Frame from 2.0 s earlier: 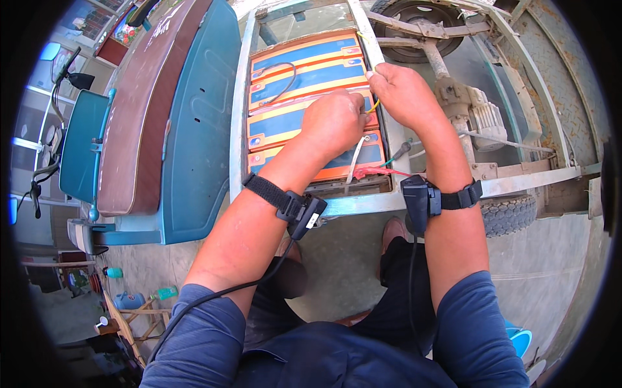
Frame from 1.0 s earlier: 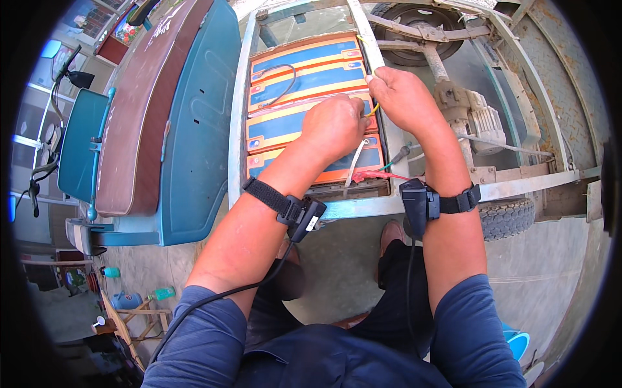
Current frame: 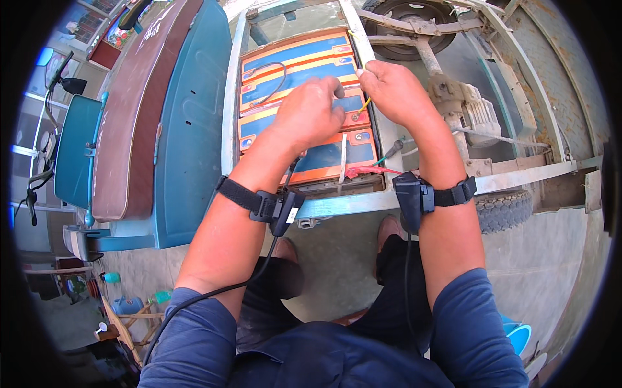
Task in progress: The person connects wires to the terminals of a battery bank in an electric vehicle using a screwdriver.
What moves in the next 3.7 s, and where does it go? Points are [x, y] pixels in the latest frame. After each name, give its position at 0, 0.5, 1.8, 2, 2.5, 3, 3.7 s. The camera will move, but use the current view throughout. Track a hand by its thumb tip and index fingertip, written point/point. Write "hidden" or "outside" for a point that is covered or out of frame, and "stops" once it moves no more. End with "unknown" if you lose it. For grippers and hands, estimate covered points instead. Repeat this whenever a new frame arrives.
stars-and-stripes handled screwdriver: [294, 163] [324, 85] [353, 88] [354, 80] [351, 82] [346, 80] [340, 84]
yellow wire with ring terminals: [368, 99] [367, 99] [366, 98] [366, 98] [365, 96] [367, 94] [392, 75]
left hand: [339, 106]/[336, 93] [325, 42]/[313, 27] [368, 53]/[358, 27] [374, 65]/[369, 39] [366, 66]/[353, 46] [360, 60]/[340, 45] [350, 64]/[335, 47]
right hand: [362, 72]/[366, 80] [361, 71]/[364, 77] [361, 68]/[364, 74] [362, 68]/[366, 74] [360, 66]/[364, 72] [356, 81]/[368, 84] [363, 114]/[389, 110]

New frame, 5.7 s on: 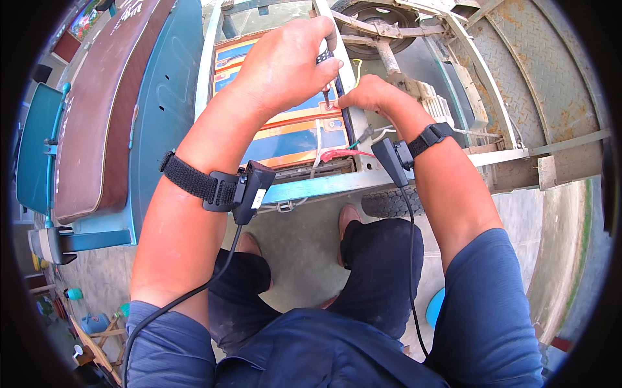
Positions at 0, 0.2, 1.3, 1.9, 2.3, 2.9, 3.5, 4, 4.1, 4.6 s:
stars-and-stripes handled screwdriver: [325, 74] [321, 71] [312, 72] [261, 34] hidden hidden [247, 119] [265, 125] [265, 127] [278, 132]
yellow wire with ring terminals: [358, 74] [357, 74] [357, 71] [360, 78] [361, 88] [359, 93] [361, 91] [353, 95] [349, 96] [324, 78]
left hand: [335, 59]/[325, 43] [331, 58]/[319, 43] [328, 68]/[315, 50] [277, 30]/[284, 15] [303, 50]/[305, 41] [302, 49]/[292, 45] [305, 57]/[301, 54] [312, 65]/[307, 75] [311, 67]/[306, 76] [302, 64]/[304, 71]
right hand: [339, 107]/[353, 101] [339, 86]/[353, 93] [344, 37]/[344, 36] [341, 44]/[341, 38] [339, 54]/[336, 47] [335, 56]/[334, 51] [328, 58]/[328, 57] [334, 78]/[333, 75] [333, 81]/[332, 76] [334, 83]/[335, 78]

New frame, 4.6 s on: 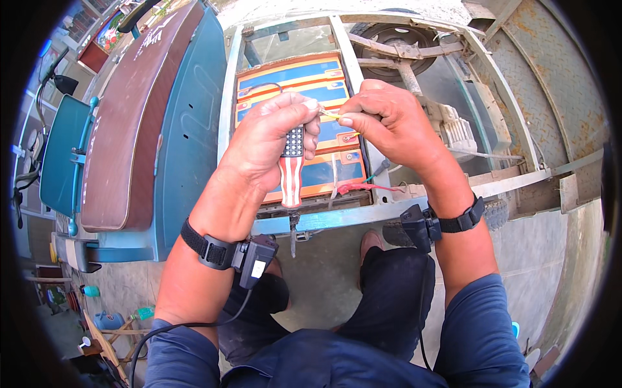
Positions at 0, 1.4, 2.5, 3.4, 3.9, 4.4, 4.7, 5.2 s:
stars-and-stripes handled screwdriver: [292, 170] [287, 188] [309, 193] [314, 191] [301, 189] [297, 187] [295, 184] [281, 189]
yellow wire with ring terminals: [335, 115] [362, 126] [371, 149] [369, 146] [356, 128] [343, 130] [362, 140] [350, 138]
left hand: [312, 103]/[315, 109] [315, 121]/[312, 127] [349, 122]/[349, 126] [353, 120]/[356, 121] [328, 118]/[328, 111] [329, 123]/[327, 119] [321, 122]/[316, 115] [317, 127]/[312, 115]
right hand: [345, 120]/[347, 115] [391, 104]/[389, 86] [357, 116]/[355, 113] [359, 113]/[350, 108] [359, 130]/[355, 111] [341, 132]/[337, 112] [334, 132]/[331, 113] [327, 134]/[324, 114]

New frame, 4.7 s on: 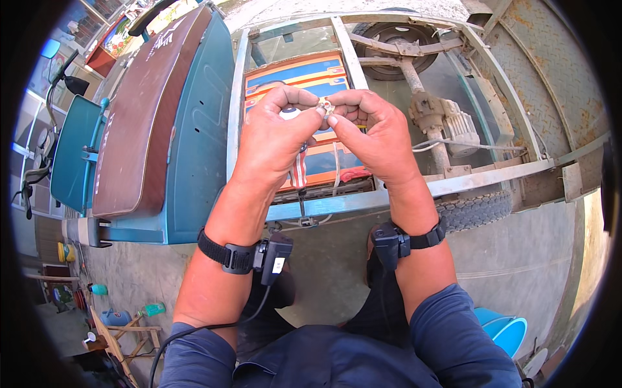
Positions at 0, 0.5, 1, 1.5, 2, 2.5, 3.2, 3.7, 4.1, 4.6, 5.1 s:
stars-and-stripes handled screwdriver: [298, 168] [285, 173] [278, 171] [282, 169] [274, 170] [277, 157] [268, 163] [298, 132] [288, 142] [288, 142] [281, 132]
yellow wire with ring terminals: [360, 126] [349, 125] [348, 128] [350, 127] [336, 131] [314, 116] [385, 122] [372, 119] [361, 122] [360, 123] [378, 125]
left hand: [320, 110]/[317, 105] [317, 114]/[313, 105] [312, 113]/[311, 113] [310, 109]/[309, 111] [304, 112]/[302, 117] [303, 100]/[302, 103] [283, 104]/[284, 108] [317, 73]/[321, 78] [321, 85]/[317, 88] [317, 79]/[310, 81] [307, 76]/[299, 80]
right hand: [333, 120]/[330, 102] [327, 122]/[324, 104] [321, 128]/[322, 110] [322, 125]/[323, 108] [314, 129]/[315, 114] [322, 121]/[324, 114] [354, 73]/[354, 72] [338, 80]/[337, 77] [328, 89]/[333, 91] [331, 81]/[332, 82] [353, 79]/[352, 76]

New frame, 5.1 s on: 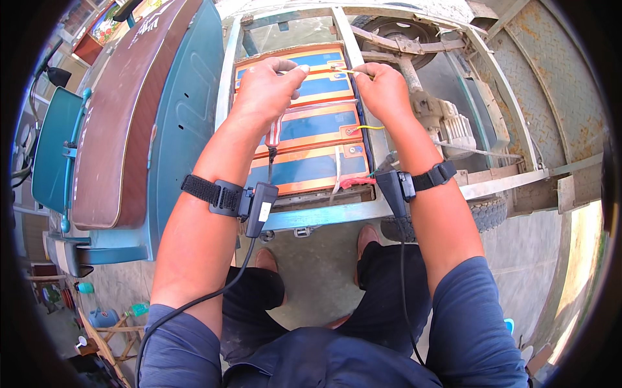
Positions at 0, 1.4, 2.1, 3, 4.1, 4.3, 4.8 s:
stars-and-stripes handled screwdriver: [274, 131] [259, 121] [311, 38] [323, 45] [336, 55] stops
yellow wire with ring terminals: [379, 126] [373, 125] [368, 127] stops
left hand: [307, 70]/[296, 73] [273, 60]/[263, 54] [302, 3]/outside [318, 10]/[312, 6] [339, 9]/[332, 2] [339, 10]/[332, 4] [350, 12]/[335, 9]

